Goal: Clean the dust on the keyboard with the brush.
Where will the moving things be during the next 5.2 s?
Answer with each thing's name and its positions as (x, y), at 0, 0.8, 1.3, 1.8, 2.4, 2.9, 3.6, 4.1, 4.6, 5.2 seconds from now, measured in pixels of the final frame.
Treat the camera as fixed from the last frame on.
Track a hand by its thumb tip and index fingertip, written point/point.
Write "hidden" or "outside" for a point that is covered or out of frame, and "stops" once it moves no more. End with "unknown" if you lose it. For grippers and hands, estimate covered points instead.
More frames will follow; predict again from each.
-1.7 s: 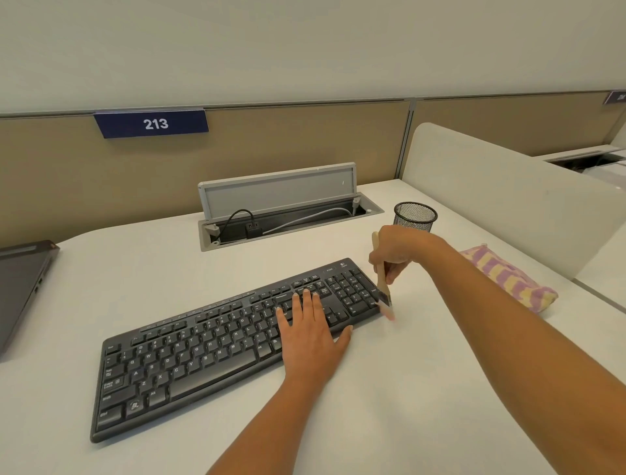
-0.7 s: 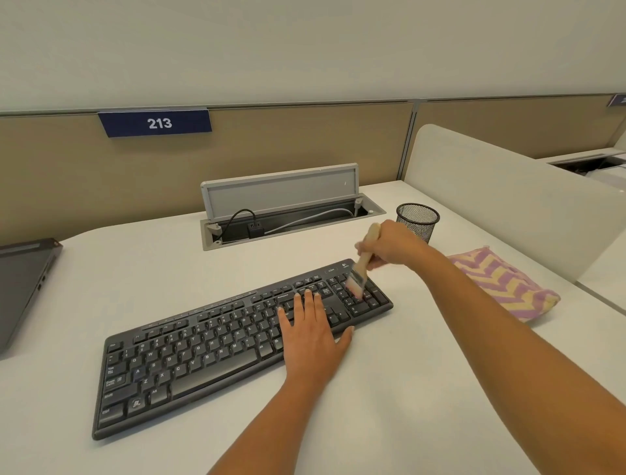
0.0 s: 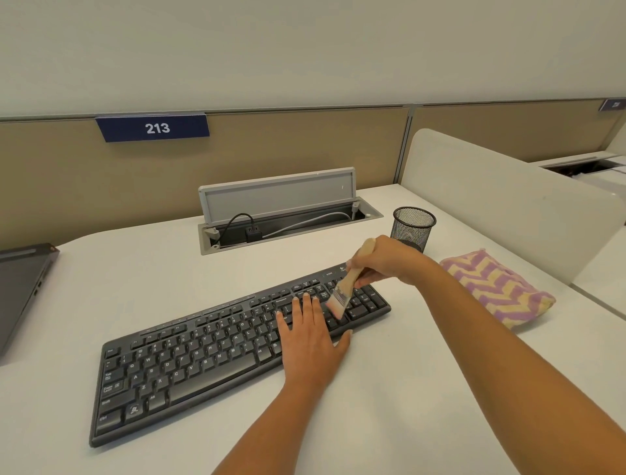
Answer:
wooden-handled brush: (351, 277) (349, 267) (356, 265) (372, 274) (390, 276) (314, 307) (327, 265) (314, 259) (300, 259) (271, 273)
left hand: (350, 328)/(313, 292) (350, 328)/(313, 292) (349, 328)/(313, 291) (347, 329)/(312, 292) (340, 339)/(304, 301) (319, 355)/(278, 317) (295, 363)/(253, 325) (297, 372)/(260, 362) (294, 373)/(259, 363) (285, 377)/(251, 361)
right hand: (350, 265)/(352, 271) (348, 254)/(355, 256) (357, 252)/(364, 254) (372, 262)/(376, 264) (391, 262)/(394, 267) (307, 291)/(316, 299) (322, 248)/(330, 251) (310, 240)/(318, 248) (296, 240)/(303, 249) (267, 254)/(274, 263)

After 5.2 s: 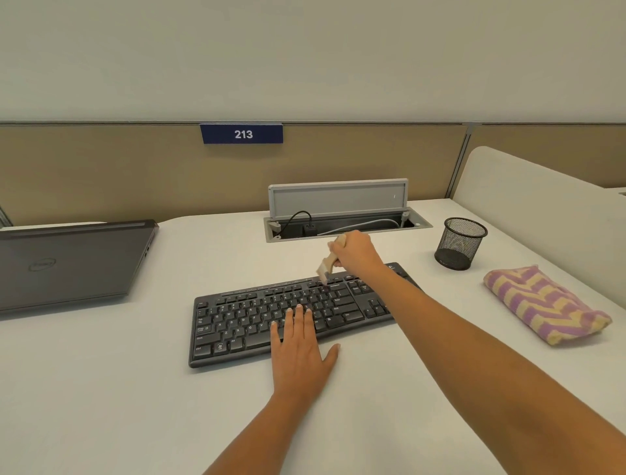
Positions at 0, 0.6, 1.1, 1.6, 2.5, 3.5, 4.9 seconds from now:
wooden-handled brush: (332, 259) (346, 281) (359, 301) (331, 281) (313, 271) (214, 281) (282, 316)
left hand: (336, 346)/(305, 332) (333, 338)/(303, 303) (304, 351)/(273, 309) (245, 358)/(207, 323) (230, 359)/(179, 335) (230, 357)/(175, 335) (238, 362)/(182, 338)
right hand: (330, 241)/(334, 251) (339, 256)/(348, 276) (353, 268)/(361, 285) (331, 263)/(335, 268) (316, 256)/(316, 258) (214, 266)/(215, 274) (284, 297)/(280, 308)

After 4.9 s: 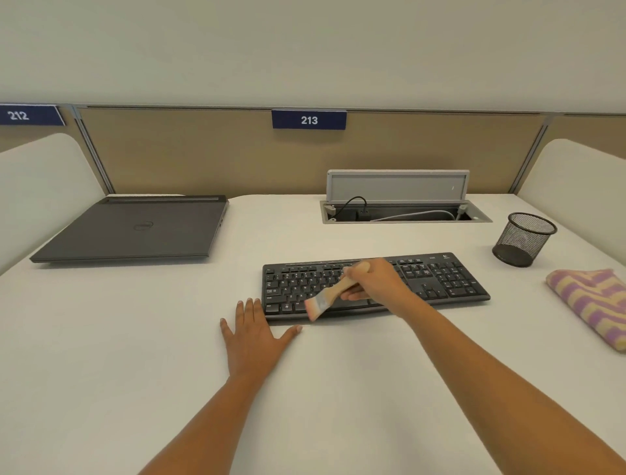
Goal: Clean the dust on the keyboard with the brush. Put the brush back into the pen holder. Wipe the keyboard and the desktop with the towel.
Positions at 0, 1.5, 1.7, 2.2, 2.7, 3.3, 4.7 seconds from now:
wooden-handled brush: (339, 288) (575, 367) (572, 367) (578, 363) stops
purple and yellow striped towel: (595, 304) (595, 304) (595, 304) (595, 304) (598, 305) (523, 241) (413, 264)
left hand: (303, 321)/(254, 296) (444, 331)/(405, 297) (449, 330)/(404, 296) (438, 324)/(401, 293) (440, 329)/(397, 295) (406, 319)/(366, 291) (352, 309)/(319, 302)
right hand: (346, 270)/(341, 280) (560, 388)/(549, 372) (529, 415)/(543, 397) (582, 310)/(589, 303) (602, 306)/(595, 297) (537, 243)/(545, 230) (399, 252)/(399, 254)

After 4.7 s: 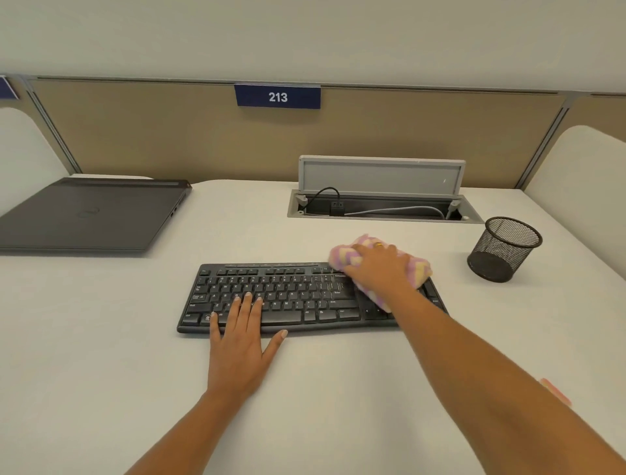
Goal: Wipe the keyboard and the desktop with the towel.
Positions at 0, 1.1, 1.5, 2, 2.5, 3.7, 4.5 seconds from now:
purple and yellow striped towel: (379, 269) (424, 276) (343, 293) (408, 308) (325, 301) (369, 276) (261, 269)
left hand: (282, 325)/(256, 310) (285, 330)/(257, 295) (284, 326)/(258, 305) (275, 337)/(255, 292) (259, 327)/(233, 303) (219, 330)/(178, 300) (218, 330)/(179, 298)
right hand: (352, 259)/(356, 260) (397, 260)/(399, 257) (310, 292)/(317, 269) (371, 293)/(393, 272) (294, 295)/(307, 270) (344, 258)/(347, 262) (235, 262)/(237, 253)

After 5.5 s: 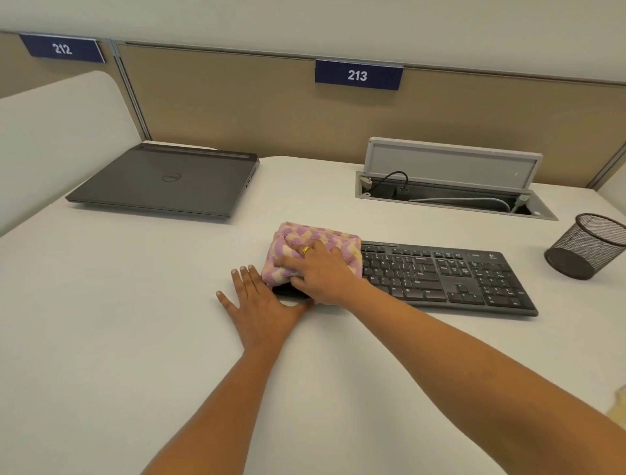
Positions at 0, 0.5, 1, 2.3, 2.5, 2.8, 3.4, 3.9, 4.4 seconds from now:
purple and yellow striped towel: (314, 258) (362, 278) (436, 285) (500, 304) (552, 307) (592, 302) (565, 266) (524, 271) (552, 307)
left hand: (318, 293)/(250, 264) (337, 328)/(283, 268) (335, 323)/(290, 273) (440, 311)/(424, 267) (458, 313)/(449, 270) (460, 307)/(454, 272) (393, 298)/(391, 276) (399, 293)/(383, 281) (409, 285)/(412, 258)
right hand: (291, 271)/(277, 256) (334, 292)/(330, 267) (397, 283)/(402, 260) (487, 277)/(481, 254) (544, 278)/(542, 255) (600, 272)/(600, 251) (565, 234)/(557, 221) (500, 264)/(500, 241) (544, 289)/(530, 288)

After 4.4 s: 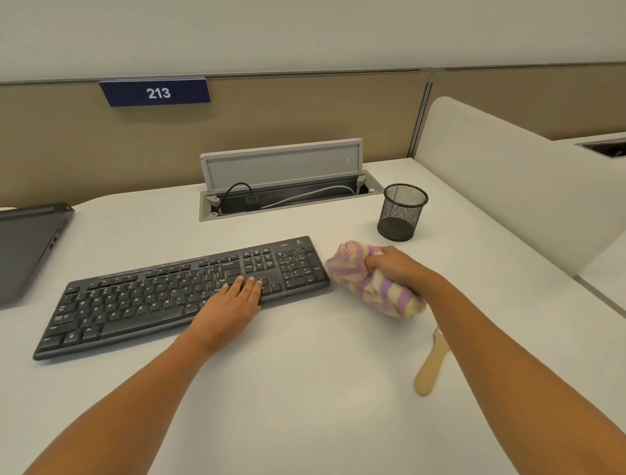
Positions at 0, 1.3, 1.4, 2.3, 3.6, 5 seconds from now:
purple and yellow striped towel: (375, 279) (356, 303) (366, 295) (292, 337) (346, 319) (143, 386)
black keyboard: (186, 294) (186, 294) (186, 294) (142, 286) (158, 309) (121, 309)
left hand: (257, 301)/(256, 272) (261, 299)/(260, 272) (263, 299)/(263, 273) (249, 260)/(241, 256) (257, 293)/(259, 265) (116, 304)/(116, 300)
right hand: (363, 266)/(358, 266) (351, 280)/(350, 282) (363, 274)/(358, 275) (269, 317)/(277, 292) (335, 297)/(325, 286) (101, 382)/(105, 368)

